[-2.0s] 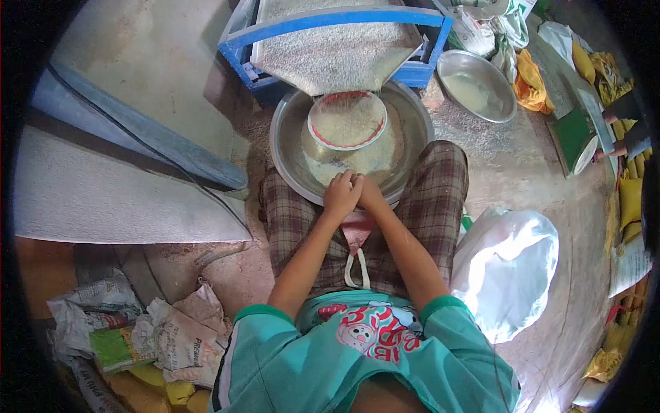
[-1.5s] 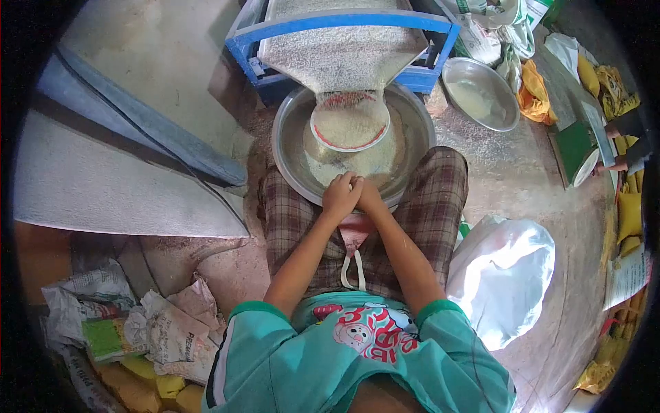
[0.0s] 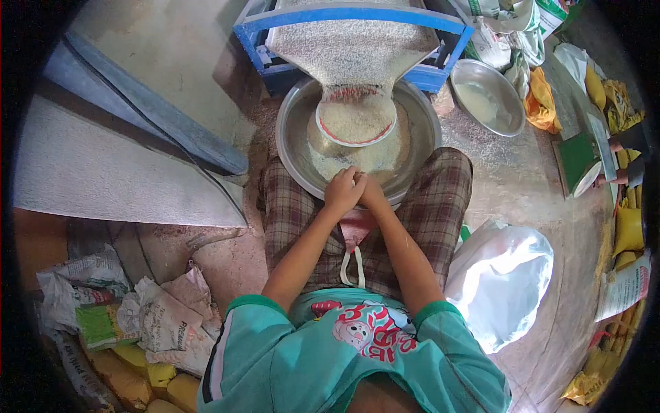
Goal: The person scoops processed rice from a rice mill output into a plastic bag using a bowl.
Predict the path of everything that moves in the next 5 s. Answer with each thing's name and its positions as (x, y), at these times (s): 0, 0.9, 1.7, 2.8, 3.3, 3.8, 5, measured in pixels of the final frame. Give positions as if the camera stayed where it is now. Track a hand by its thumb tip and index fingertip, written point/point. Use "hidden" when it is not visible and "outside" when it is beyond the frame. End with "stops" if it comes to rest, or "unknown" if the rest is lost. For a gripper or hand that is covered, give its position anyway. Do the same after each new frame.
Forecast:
white bowl with red patterned rim: (356, 118) (356, 118) (356, 118) (356, 118) (357, 116) (353, 131) (455, 175)
left hand: (364, 177)/(357, 172) (391, 95)/(350, 80) (357, 98)/(350, 97) (327, 127)/(314, 121) (347, 139)/(349, 138) (332, 158)/(332, 151) (334, 145)/(364, 131)
right hand: (347, 186)/(349, 179) (344, 188)/(352, 182) (344, 187)/(352, 181) (371, 157)/(372, 165) (373, 160)/(370, 166) (402, 141)/(391, 143) (498, 230)/(472, 188)

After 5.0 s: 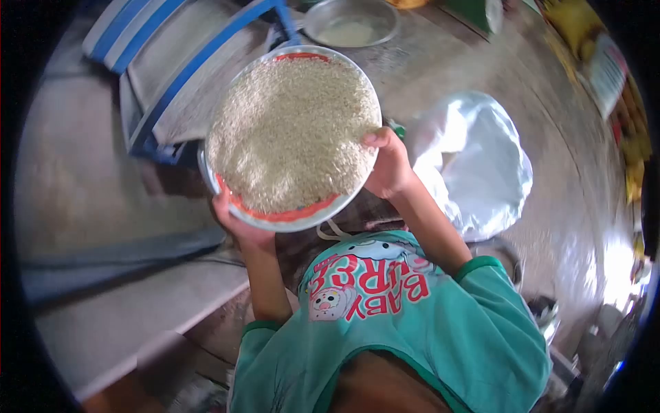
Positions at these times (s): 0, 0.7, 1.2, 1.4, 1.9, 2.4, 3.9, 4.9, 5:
white bowl with red patterned rim: (293, 137) (459, 184) (448, 164) (461, 162) (474, 141) (500, 147) (256, 127) stops
white plastic bag: (472, 167) (504, 134) (505, 176) (506, 177) (504, 176) (510, 194) (446, 162) stops
left hand: (221, 188)/(236, 159) (393, 178)/(414, 160) (410, 157)/(418, 142) (441, 153)/(440, 133) (462, 150)/(462, 109) (467, 178)/(489, 139) (254, 146)/(254, 143) (297, 178)/(293, 175) (297, 176)/(293, 175)
right hand: (367, 138)/(329, 126) (527, 199)/(522, 206) (529, 210)/(527, 213) (531, 211)/(529, 216) (530, 212)/(530, 224) (531, 211)/(532, 218) (457, 169)/(458, 158) (294, 170)/(298, 164) (293, 169)/(299, 164)

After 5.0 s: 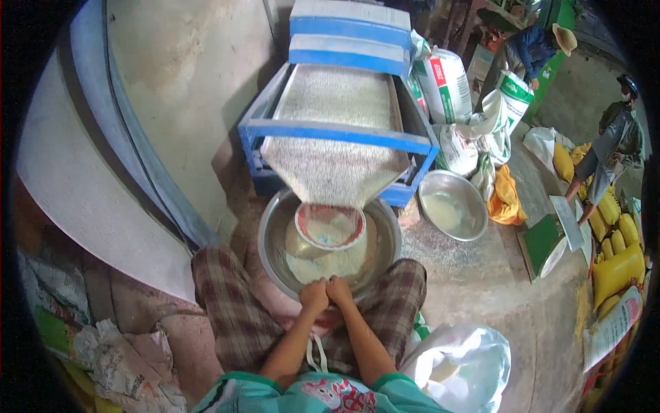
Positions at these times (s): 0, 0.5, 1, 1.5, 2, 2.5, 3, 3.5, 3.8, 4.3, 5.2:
left hand: (326, 290)/(323, 286) (319, 289)/(318, 282) (327, 285)/(326, 279) (334, 281)/(332, 277) (360, 331)/(389, 342) (431, 410)/(439, 398) outside (350, 280)/(347, 277) (332, 276)/(330, 276) stops
right hand: (326, 281)/(332, 281) (322, 276)/(323, 278) (331, 274)/(332, 274) (334, 273)/(334, 272) (335, 263)/(331, 272) (325, 268)/(325, 274) (323, 270)/(327, 272) (320, 280)/(324, 275) (316, 289)/(322, 283) stops

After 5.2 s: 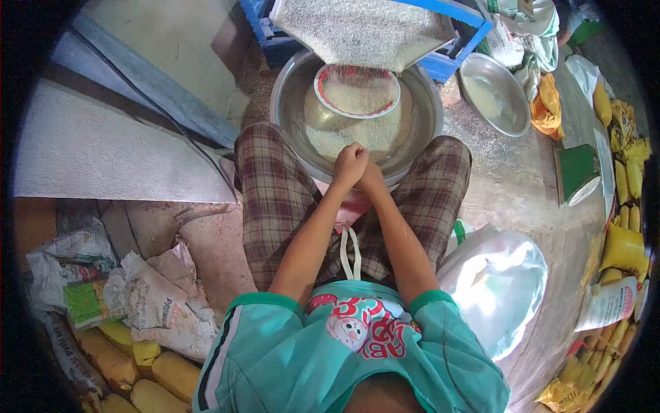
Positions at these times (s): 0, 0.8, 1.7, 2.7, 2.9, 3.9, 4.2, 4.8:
left hand: (365, 151)/(362, 151) (366, 150)/(362, 152) (365, 150)/(363, 151) (370, 96)/(363, 94) (361, 101)/(359, 93) (368, 160)/(365, 153) stops

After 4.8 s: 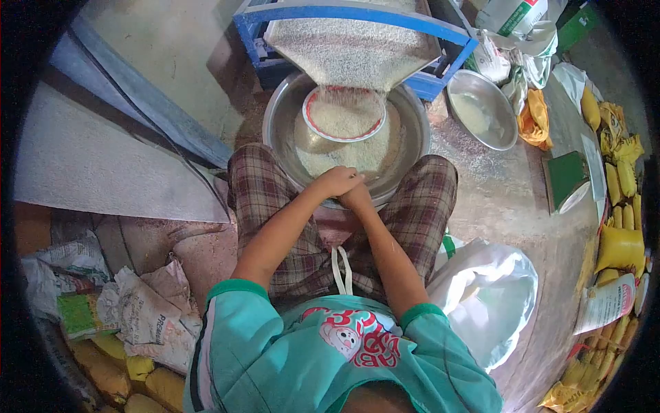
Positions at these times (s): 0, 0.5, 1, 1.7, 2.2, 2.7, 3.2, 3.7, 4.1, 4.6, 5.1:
left hand: (361, 178)/(354, 178) (362, 178)/(353, 180) (361, 179)/(353, 179) (362, 179)/(352, 180) (361, 179)/(352, 179) (359, 179)/(353, 179) (358, 178)/(348, 181) (357, 179)/(350, 179) (361, 179)/(353, 177) (370, 149)/(371, 131) (347, 115)/(341, 111)

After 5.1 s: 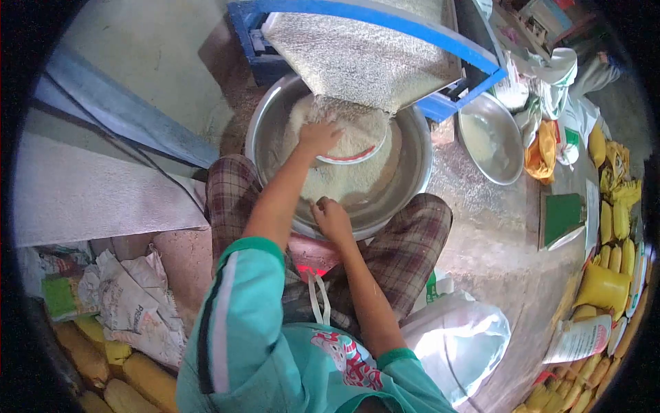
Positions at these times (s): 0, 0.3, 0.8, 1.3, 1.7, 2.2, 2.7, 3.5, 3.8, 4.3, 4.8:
white bowl with red patterned rim: (343, 129) (343, 129) (337, 132) (332, 160) (331, 190) (339, 153) (357, 241) (481, 349) (499, 375) (433, 248) (345, 132)
white plastic bag: (458, 346) (458, 346) (458, 346) (458, 346) (458, 346) (458, 346) (458, 346) (452, 357) (436, 368) (447, 345) (456, 363)
left hand: (344, 132)/(338, 125) (346, 157)/(341, 138) (322, 155)/(323, 156) (308, 195)/(312, 190) (285, 238)/(294, 211) (272, 181)/(303, 146) (270, 282)/(301, 232) (464, 366)/(494, 331) (461, 385)/(503, 377) (389, 258)/(404, 238) (324, 151)/(335, 140)
right hand: (314, 206)/(321, 206) (313, 203)/(321, 205) (317, 201)/(324, 203) (382, 182)/(367, 175) (400, 210)/(381, 191) (438, 165)/(394, 138) (493, 383)/(495, 367) (453, 393)/(445, 403) (452, 391)/(445, 401) (464, 387)/(468, 399) (508, 375)/(516, 369)

